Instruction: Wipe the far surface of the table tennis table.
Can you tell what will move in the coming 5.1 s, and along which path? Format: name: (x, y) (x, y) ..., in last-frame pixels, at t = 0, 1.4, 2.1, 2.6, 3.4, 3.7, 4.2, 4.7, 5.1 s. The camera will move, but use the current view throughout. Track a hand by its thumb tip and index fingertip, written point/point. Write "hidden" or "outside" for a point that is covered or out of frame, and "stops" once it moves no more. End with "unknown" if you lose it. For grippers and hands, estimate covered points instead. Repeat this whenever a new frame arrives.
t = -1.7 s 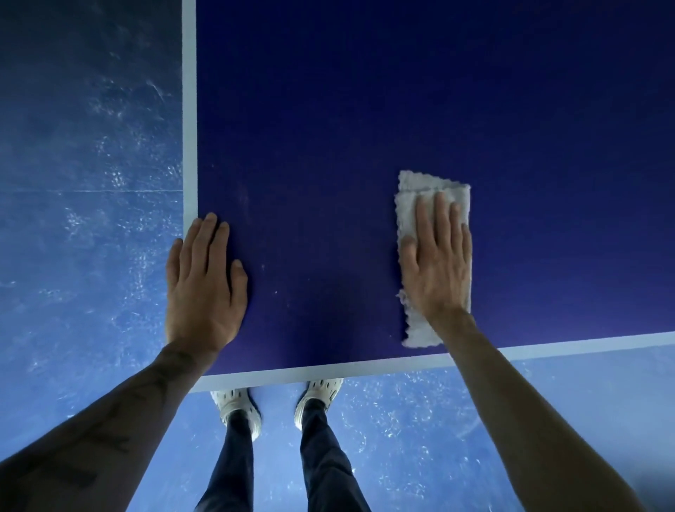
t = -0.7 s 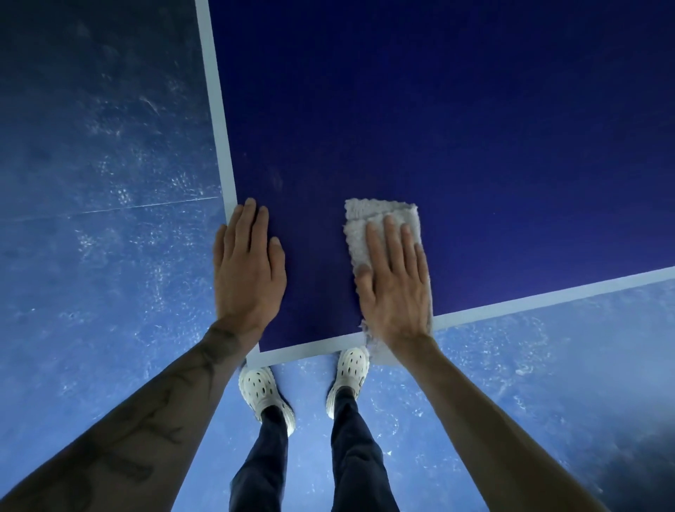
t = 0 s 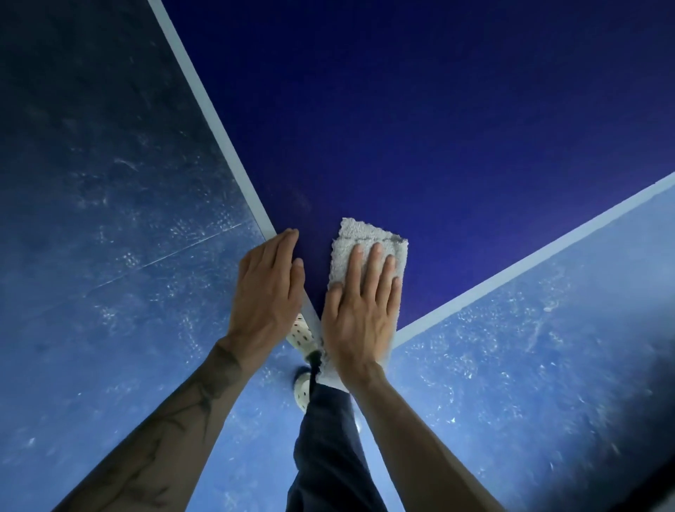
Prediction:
light grey cleaning cloth: (363, 300) (251, 110) (205, 18) outside outside outside outside outside outside
left hand: (293, 260)/(291, 234) (183, 81)/(201, 75) outside outside outside outside outside outside outside
right hand: (346, 284)/(368, 248) (239, 90)/(270, 67) outside outside outside outside outside outside outside

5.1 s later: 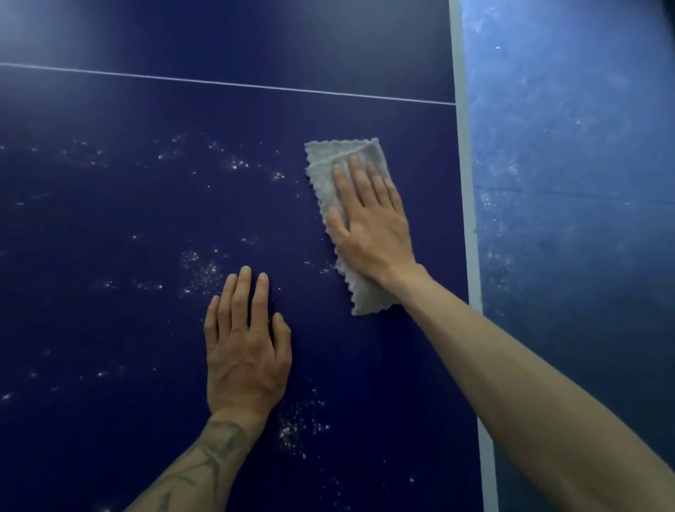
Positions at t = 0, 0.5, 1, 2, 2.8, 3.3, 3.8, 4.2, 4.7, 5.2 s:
light grey cleaning cloth: (360, 225) (345, 230) (352, 265) (363, 312) (388, 300) (389, 334) (393, 362) (393, 406) (401, 423) (401, 451)
left hand: (270, 317)/(253, 280) (272, 316)/(253, 279) (270, 317)/(251, 279) (269, 315)/(252, 277) (269, 317)/(254, 281) (242, 398)/(228, 356) stops
right hand: (336, 206)/(344, 162) (321, 213)/(324, 167) (330, 248)/(336, 201) (339, 296)/(346, 247) (364, 275)/(390, 233) (366, 309)/(396, 263) (367, 337)/(396, 292) (366, 383)/(380, 331) (376, 396)/(392, 346) (375, 427)/(385, 374)

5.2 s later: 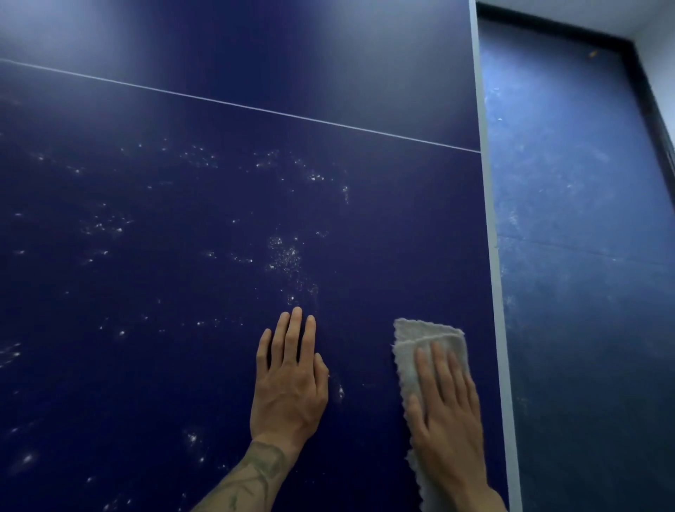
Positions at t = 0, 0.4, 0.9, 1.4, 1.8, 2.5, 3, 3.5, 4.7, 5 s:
light grey cleaning cloth: (439, 412) (402, 420) (387, 451) (394, 485) (404, 459) outside outside (294, 504) (283, 498) (208, 510)
left hand: (312, 355)/(303, 322) (312, 358)/(304, 322) (312, 426)/(302, 383) (310, 450)/(300, 404) (309, 449)/(300, 403) (309, 447)/(300, 401) (307, 449)/(298, 403) (160, 464)/(162, 412) (145, 461)/(154, 411) (120, 442)/(126, 394)
right hand: (415, 393)/(425, 350) (376, 397)/(385, 351) (360, 427)/(371, 376) (367, 456)/(377, 403) (379, 431)/(396, 382) (424, 504)/(435, 450) (375, 505)/(393, 451) (270, 472)/(293, 419) (268, 462)/(304, 417) (188, 482)/(210, 428)

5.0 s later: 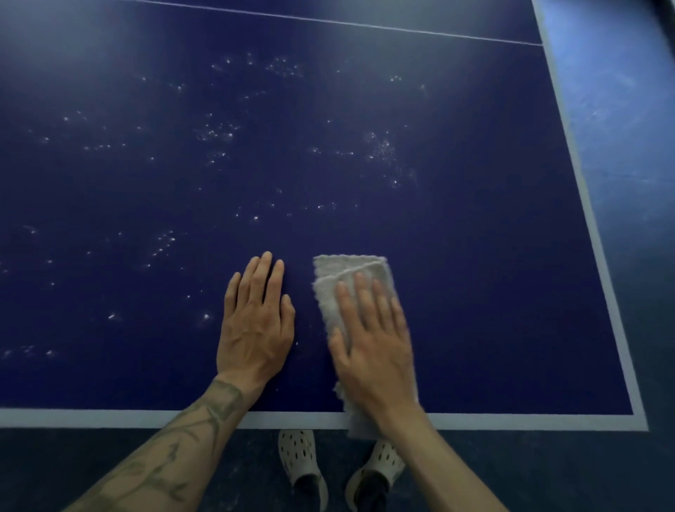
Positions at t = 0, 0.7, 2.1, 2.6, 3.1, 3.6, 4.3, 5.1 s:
light grey cleaning cloth: (365, 344) (402, 296) (430, 216) (410, 190) (424, 182) (423, 167) (388, 123) (410, 112)
left hand: (281, 298)/(273, 264) (279, 297)/(273, 263) (307, 195)/(293, 168) (305, 195)/(292, 169) (305, 196)/(292, 168) (301, 188)/(290, 166) (310, 129)/(297, 106) (309, 128)/(296, 105)
right hand: (342, 328)/(354, 283) (385, 273)/(408, 239) (411, 197)/(425, 165) (391, 174)/(401, 143) (404, 166)/(418, 136) (405, 148)/(421, 122) (371, 104)/(387, 78) (391, 96)/(401, 70)

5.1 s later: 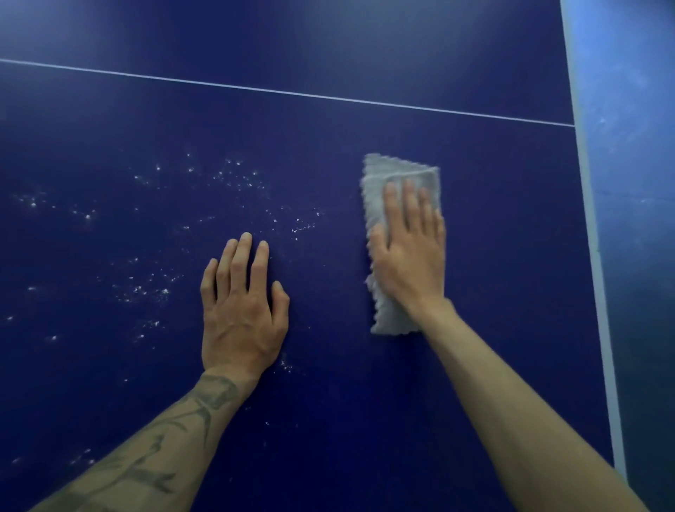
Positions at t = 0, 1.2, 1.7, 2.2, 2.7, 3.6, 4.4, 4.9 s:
light grey cleaning cloth: (405, 244) (327, 200) (296, 178) (281, 191) (292, 227) (323, 287) (208, 345) (209, 343)
left hand: (271, 281)/(254, 243) (174, 292)/(154, 254) (168, 293)/(150, 254) (167, 294)/(148, 256) (166, 294)/(147, 253) (163, 295)/(147, 256) (138, 371)/(128, 324) (139, 370)/(129, 323)
right hand: (381, 224)/(395, 183) (303, 174)/(327, 135) (268, 157)/(290, 115) (253, 168)/(274, 127) (267, 203)/(294, 163) (301, 264)/(321, 220) (180, 331)/(187, 277) (183, 324)/(195, 271)

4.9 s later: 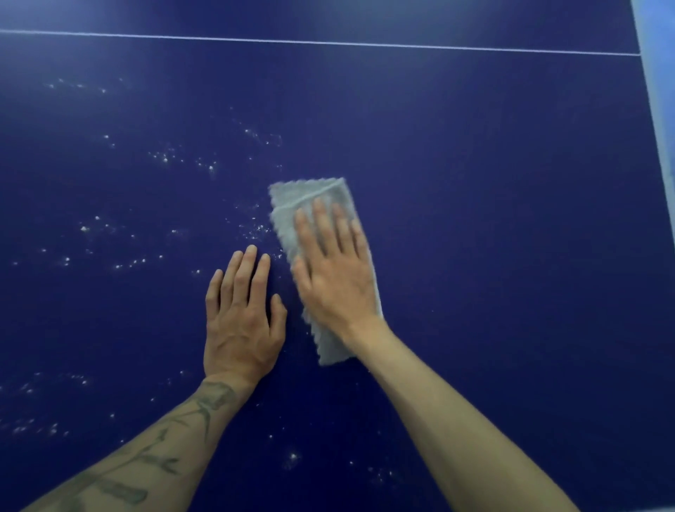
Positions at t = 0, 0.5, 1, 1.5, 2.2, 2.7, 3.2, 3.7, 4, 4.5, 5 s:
light grey cleaning cloth: (327, 269) (332, 278) (343, 300) (337, 325) (341, 400) (337, 416) (334, 447) (315, 480) (392, 435) (409, 444) (387, 458)
left hand: (270, 296)/(257, 257) (269, 295)/(256, 256) (267, 296)/(257, 257) (255, 334)/(243, 295) (244, 384)/(233, 342) (244, 385)/(234, 343) (239, 401)/(230, 358) (224, 458)/(216, 412) stops
right hand: (304, 253)/(310, 206) (310, 261)/(319, 216) (322, 283)/(334, 237) (312, 307)/(329, 262) (319, 386)/(318, 337) (316, 400)/(318, 352) (313, 430)/(313, 382) (291, 462)/(297, 411) (368, 412)/(397, 368) (386, 420)/(414, 377) (364, 432)/(384, 386)

